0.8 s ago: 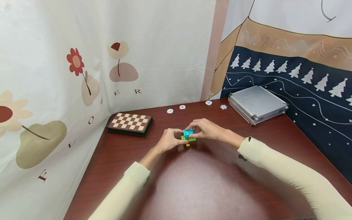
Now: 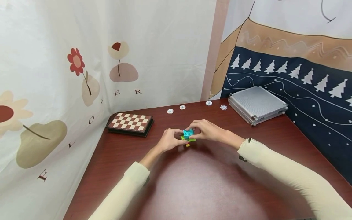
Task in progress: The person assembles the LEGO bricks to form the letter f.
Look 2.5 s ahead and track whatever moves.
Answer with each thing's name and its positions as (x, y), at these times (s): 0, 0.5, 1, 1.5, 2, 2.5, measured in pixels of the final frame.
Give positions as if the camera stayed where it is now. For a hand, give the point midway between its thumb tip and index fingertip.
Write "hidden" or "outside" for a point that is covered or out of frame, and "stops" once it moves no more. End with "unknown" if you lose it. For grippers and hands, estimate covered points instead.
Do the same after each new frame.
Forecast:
multicolored LEGO brick assembly: (188, 137) (189, 137) (189, 137) (189, 137) (190, 135) (192, 128)
left hand: (182, 138) (182, 138) (182, 138) (183, 139) (183, 133) (185, 125)
right hand: (183, 136) (184, 136) (184, 136) (185, 136) (187, 130) (189, 125)

